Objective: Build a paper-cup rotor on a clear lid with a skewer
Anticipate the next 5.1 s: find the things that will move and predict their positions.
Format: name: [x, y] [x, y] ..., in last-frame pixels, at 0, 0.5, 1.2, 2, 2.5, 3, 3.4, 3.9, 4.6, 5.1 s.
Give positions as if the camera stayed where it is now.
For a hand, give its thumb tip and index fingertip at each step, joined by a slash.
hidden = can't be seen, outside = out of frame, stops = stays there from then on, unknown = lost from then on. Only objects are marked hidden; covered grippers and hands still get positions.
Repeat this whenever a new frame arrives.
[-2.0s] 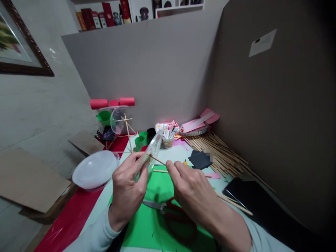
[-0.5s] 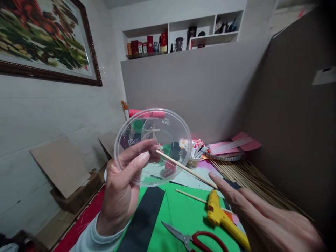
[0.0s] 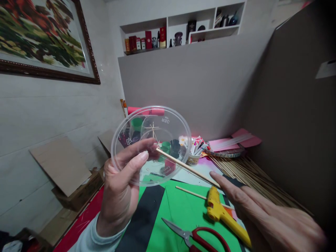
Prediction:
clear round plastic lid: [152, 146] [153, 147] [175, 163] [174, 166] [197, 188] [172, 167] [189, 186] [192, 180] [166, 161] [165, 159]
wooden skewer: hidden hidden [190, 178] [196, 181] [190, 186] [181, 174] [196, 189] [199, 183] hidden hidden
short wooden stick: hidden hidden [201, 181] [215, 187] [209, 199] hidden hidden hidden hidden hidden
left hand: [149, 149]/[151, 140] [151, 150]/[152, 141] [176, 168]/[186, 161] [178, 160]/[153, 135] [196, 179]/[195, 186] [172, 154]/[169, 154] [192, 174]/[186, 174] [188, 169]/[183, 166] [166, 157]/[158, 144] [163, 155]/[162, 148]

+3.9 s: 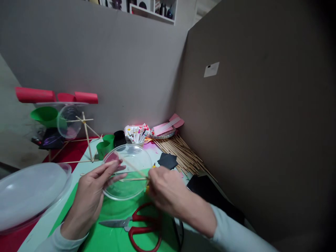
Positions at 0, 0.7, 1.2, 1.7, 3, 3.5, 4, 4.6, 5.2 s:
clear round plastic lid: [127, 172] [96, 160] [94, 158] [86, 157] [82, 160] [76, 168] [88, 166] [86, 160] [90, 163]
long wooden skewer: hidden hidden hidden [183, 144] hidden hidden [122, 187] [151, 161] [130, 188]
left hand: [120, 162]/[118, 160] [95, 156]/[83, 142] [89, 155]/[89, 146] [80, 150]/[82, 141] [82, 157]/[85, 149] [74, 166]/[81, 158] [92, 168]/[95, 158] [90, 160]/[95, 152] [93, 162]/[97, 155]
right hand: [156, 183]/[157, 180] [179, 151]/[181, 145] [177, 151]/[179, 146] [189, 153]/[186, 152] unknown

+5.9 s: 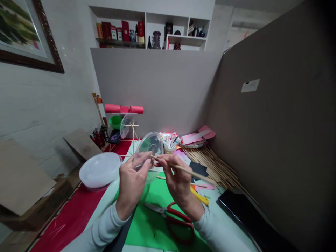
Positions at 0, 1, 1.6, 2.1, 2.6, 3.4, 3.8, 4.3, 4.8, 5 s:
clear round plastic lid: [149, 157] [150, 150] [164, 151] [164, 152] [168, 154] [165, 151] [162, 154] [164, 155] [163, 153] [163, 158]
long wooden skewer: [180, 168] [161, 154] [167, 160] [172, 159] [175, 159] [172, 160] [168, 165] [171, 161] [167, 164] [166, 165]
left hand: [152, 158]/[154, 153] [147, 157]/[154, 147] [156, 160]/[159, 149] [156, 157]/[159, 145] [146, 151]/[146, 134] [154, 157]/[154, 149] [158, 164]/[165, 153] [147, 151]/[146, 149] [152, 162]/[159, 159] [154, 158]/[155, 155]
right hand: [160, 160]/[158, 162] [181, 166]/[174, 167] [173, 169]/[175, 180] [181, 168]/[188, 178] [178, 166]/[186, 177] [177, 168]/[180, 181] [174, 173]/[178, 188] [178, 172]/[181, 185] [175, 177]/[177, 194] [174, 182]/[175, 198]

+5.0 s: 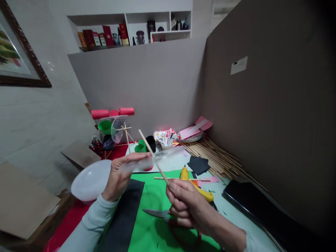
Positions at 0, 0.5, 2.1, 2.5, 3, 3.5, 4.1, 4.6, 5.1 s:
clear round plastic lid: [154, 158] [162, 152] [160, 156] [157, 151] [155, 167] [166, 183] [175, 199] [179, 201] [151, 193]
long wooden skewer: [158, 166] [165, 162] [163, 165] [163, 165] [159, 168] [165, 173] [180, 194] [180, 193] [160, 181]
left hand: [143, 160]/[146, 157] [160, 170]/[161, 147] [161, 172]/[161, 151] [149, 162]/[150, 159] [167, 175]/[171, 172] [161, 178]/[167, 177] [177, 192]/[185, 207] [180, 195]/[185, 209] [157, 182]/[160, 190]
right hand: [167, 184]/[172, 201] [170, 173]/[175, 188] [168, 175]/[173, 190] [172, 184]/[179, 202] [169, 181]/[170, 201] [189, 159]/[180, 157] [183, 226]/[166, 179] [183, 193]/[178, 158] [171, 186]/[170, 170]

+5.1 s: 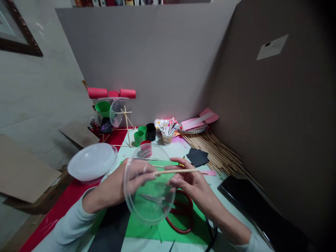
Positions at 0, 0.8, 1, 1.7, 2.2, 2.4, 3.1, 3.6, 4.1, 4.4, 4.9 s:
clear round plastic lid: [150, 183] [107, 177] [97, 176] [97, 172] [111, 177] [115, 179] [117, 182] [116, 184] [113, 182] [98, 179] [90, 174]
long wooden skewer: [160, 172] [119, 167] [110, 166] [105, 159] [118, 162] [121, 163] [122, 166] [122, 169] [120, 167] [110, 164] [103, 162]
red paper cup: [146, 149] [145, 148] [145, 149] [154, 145] [151, 177] [151, 178] [146, 182] [149, 183] [146, 182] [155, 168] [155, 167]
right hand: [170, 178]/[170, 160] [146, 148]/[149, 141] [143, 149]/[146, 142] [155, 144]/[158, 134] [158, 185]/[170, 154] [157, 188]/[170, 160] [153, 198]/[163, 165] [153, 197]/[162, 168] [151, 197]/[160, 166] [170, 172]/[166, 150] [156, 169]/[156, 154]

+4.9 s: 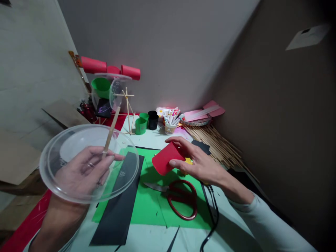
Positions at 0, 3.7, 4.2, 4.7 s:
clear round plastic lid: [91, 162] [118, 181] stops
long wooden skewer: [106, 149] [131, 166] stops
yellow hot glue gun: [188, 163] hidden hidden [202, 196]
left hand: [119, 156]/[109, 158] [148, 191]/[144, 166] [147, 190]/[143, 165] unknown

